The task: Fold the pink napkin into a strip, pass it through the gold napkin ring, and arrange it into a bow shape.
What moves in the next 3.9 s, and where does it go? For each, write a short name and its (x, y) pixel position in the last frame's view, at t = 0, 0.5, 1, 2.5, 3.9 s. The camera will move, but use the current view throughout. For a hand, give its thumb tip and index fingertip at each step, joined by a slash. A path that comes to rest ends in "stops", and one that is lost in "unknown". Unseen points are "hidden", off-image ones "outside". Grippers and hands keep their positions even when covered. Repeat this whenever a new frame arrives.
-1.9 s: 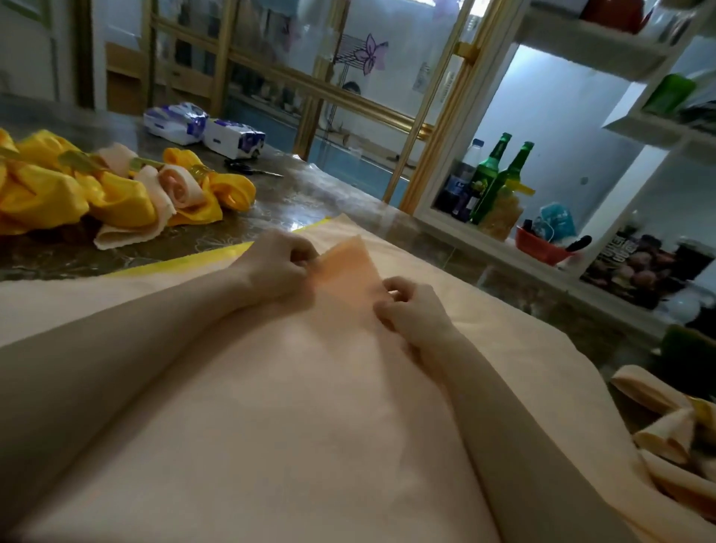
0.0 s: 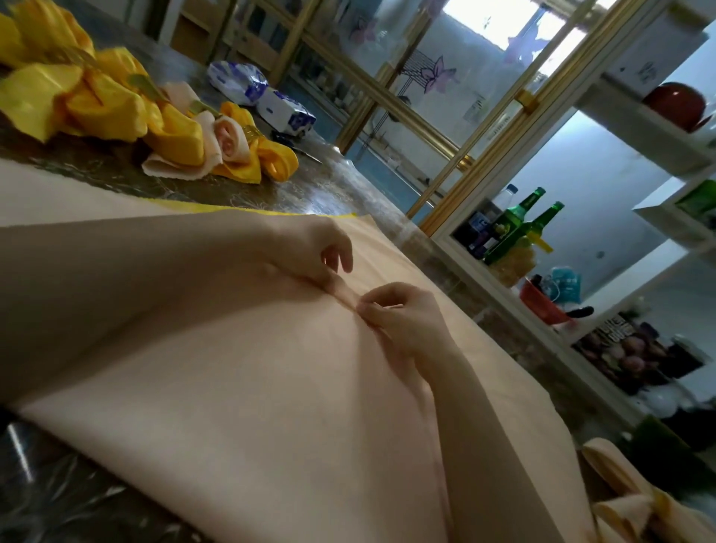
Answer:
pink cloth napkin: (291, 386) (293, 398) (300, 402) (287, 391) (276, 393)
right hand: (357, 303)/(360, 298) (370, 305)/(362, 297) (353, 306)/(349, 309) (362, 312)/(368, 301) (364, 320)/(360, 310)

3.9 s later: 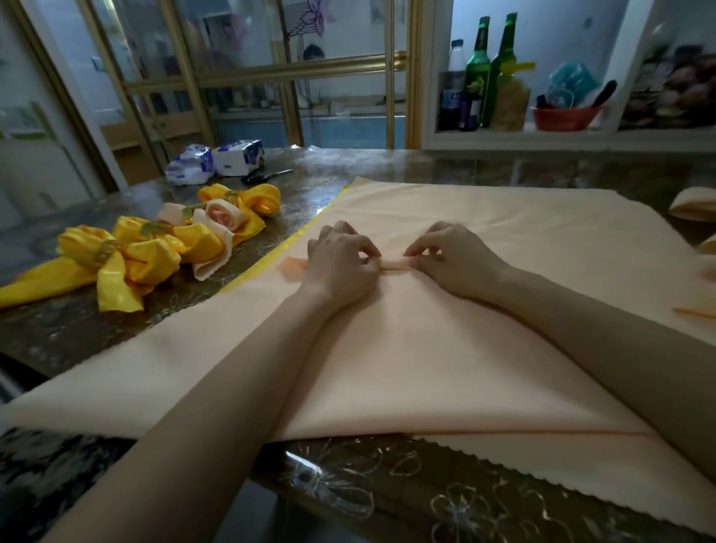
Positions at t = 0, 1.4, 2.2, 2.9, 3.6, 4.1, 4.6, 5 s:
left hand: (372, 252)/(380, 250) (371, 260)/(381, 255) (375, 270)/(384, 276) (375, 270)/(381, 271) (332, 276)/(358, 266) (342, 277)/(341, 277) (341, 278)/(348, 278) (339, 276)/(359, 275)
right hand: (407, 258)/(400, 254) (411, 267)/(413, 265) (409, 254)/(418, 253) (420, 272)/(414, 271) (428, 282)/(416, 285) (411, 281)/(407, 279) (440, 287)/(421, 283) (448, 287)/(428, 287)

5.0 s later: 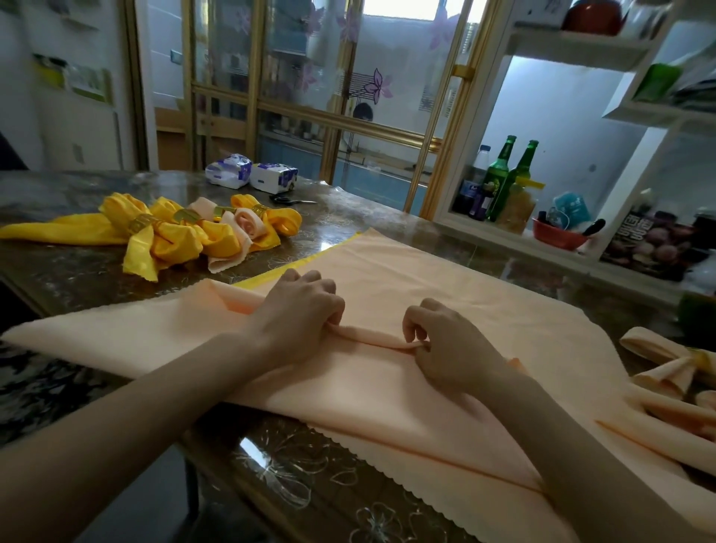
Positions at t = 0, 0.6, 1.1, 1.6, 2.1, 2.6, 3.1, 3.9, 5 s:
pink cloth napkin: (358, 378) (353, 378) (361, 370) (370, 366) (372, 365) (374, 372) (373, 374) stops
left hand: (334, 306)/(349, 311) (326, 312)/(340, 310) (335, 306)/(351, 307) (352, 310)/(355, 294) (353, 307)/(361, 305) (352, 331)/(367, 329) (365, 328)/(364, 310) (360, 335)/(370, 331) (363, 349)/(370, 331)
right hand: (420, 344)/(404, 339) (412, 345)/(400, 339) (427, 348)/(416, 343) (402, 322)/(397, 313) (410, 344)/(398, 337) (417, 352)/(400, 347) (388, 348)/(378, 334) (406, 351)/(396, 348) (402, 367)/(405, 365)

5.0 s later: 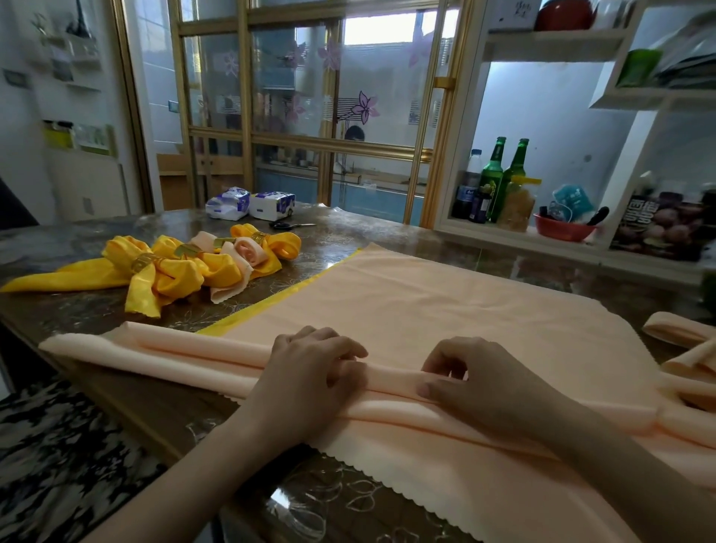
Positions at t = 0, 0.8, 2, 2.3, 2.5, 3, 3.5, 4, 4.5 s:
pink cloth napkin: (386, 394) (398, 405) (438, 422) (442, 424) (443, 424) (467, 434) (471, 430) (474, 434) (434, 485)
left hand: (370, 364)/(377, 345) (391, 411)/(383, 401) (399, 362)/(375, 355) (398, 364)/(374, 359) (397, 364)/(373, 356) (436, 389)/(375, 361) (434, 389)/(377, 365) (418, 398)/(439, 417) (467, 410)/(435, 428)
right hand: (414, 379)/(416, 377) (413, 386)/(416, 399) (508, 441)/(487, 396) (561, 424)/(538, 415) (597, 504)/(575, 460) (565, 396)/(535, 379) (549, 425)/(546, 396) (657, 455)/(636, 448) outside

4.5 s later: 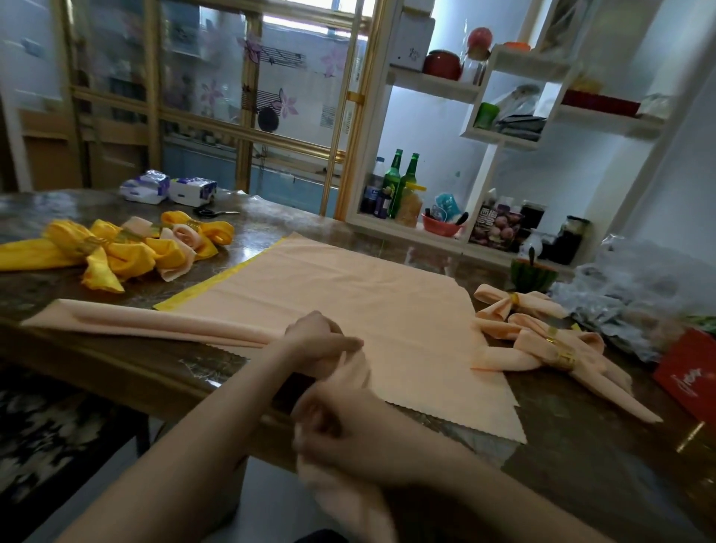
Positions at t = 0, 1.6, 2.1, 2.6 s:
pink cloth napkin: (341, 372) (349, 319) (351, 329) (352, 340)
left hand: (361, 340)/(342, 354) (320, 265)/(315, 266) unknown
right hand: (291, 432)/(290, 418) (349, 319)/(349, 313) unknown

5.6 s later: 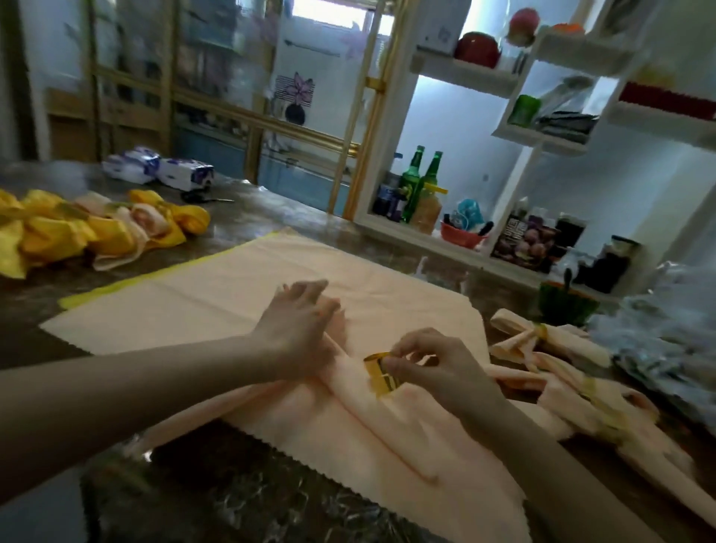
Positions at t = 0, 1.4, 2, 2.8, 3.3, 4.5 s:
pink cloth napkin: (336, 364) (303, 333) (298, 329) (302, 328) (302, 328) (385, 380)
gold napkin ring: (381, 373) (387, 386) (367, 378) (355, 351) hidden (367, 357)
left hand: (337, 355)/(336, 306) (365, 361)/(369, 364) (386, 394)/(398, 333) (350, 353)/(370, 312) (365, 385)/(380, 351) (369, 370)/(388, 326)
right hand: (382, 354)/(383, 360) (375, 391)/(381, 396) (371, 371)/(367, 375) (385, 375)/(382, 374) (352, 357)/(333, 361) (374, 362)/(363, 362)

